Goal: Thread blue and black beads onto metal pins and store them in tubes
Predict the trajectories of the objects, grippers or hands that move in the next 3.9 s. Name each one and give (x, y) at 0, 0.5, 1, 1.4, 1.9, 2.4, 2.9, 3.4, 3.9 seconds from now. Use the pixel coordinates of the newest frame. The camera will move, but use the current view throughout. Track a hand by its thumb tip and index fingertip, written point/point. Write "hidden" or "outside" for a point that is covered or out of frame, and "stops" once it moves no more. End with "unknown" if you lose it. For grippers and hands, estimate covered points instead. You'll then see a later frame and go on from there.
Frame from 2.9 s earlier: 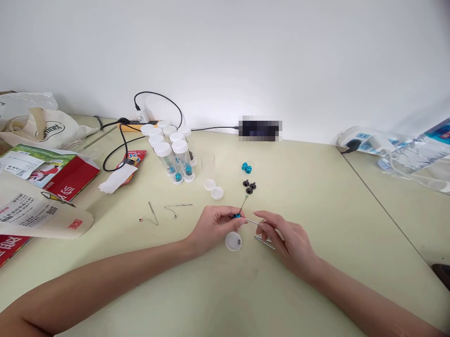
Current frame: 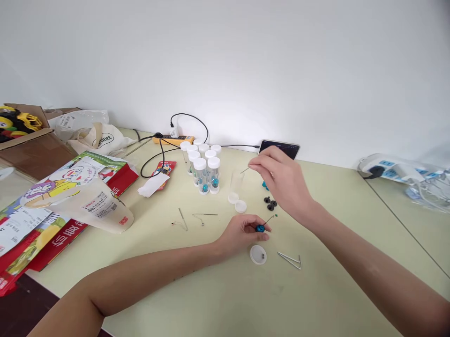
blue bead assembly with bent wire: (260, 228) (258, 221) (260, 223) (264, 230) (258, 219) (258, 218) (261, 221) (263, 225) (264, 227)
straight silver metal pin: (245, 169) (233, 195) stops
black bead: (271, 207) (271, 207) (271, 207) (271, 211) (272, 216) (273, 221) (273, 227) (275, 229) (276, 231)
left hand: (273, 237)/(273, 232) (266, 225)/(267, 225) (268, 228)/(269, 229) (271, 238)/(269, 230) (262, 222)/(262, 217) (262, 221)/(260, 216) (263, 225)/(260, 219) (264, 230)/(261, 224) (265, 233)/(262, 226)
right hand: (256, 164)/(250, 170) (281, 191)/(274, 191) (282, 206)/(280, 203) (275, 212)/(271, 212) (275, 220)/(268, 223) (276, 225)/(266, 216) (277, 230)/(271, 223) (279, 233)/(275, 230) (278, 235)/(274, 229)

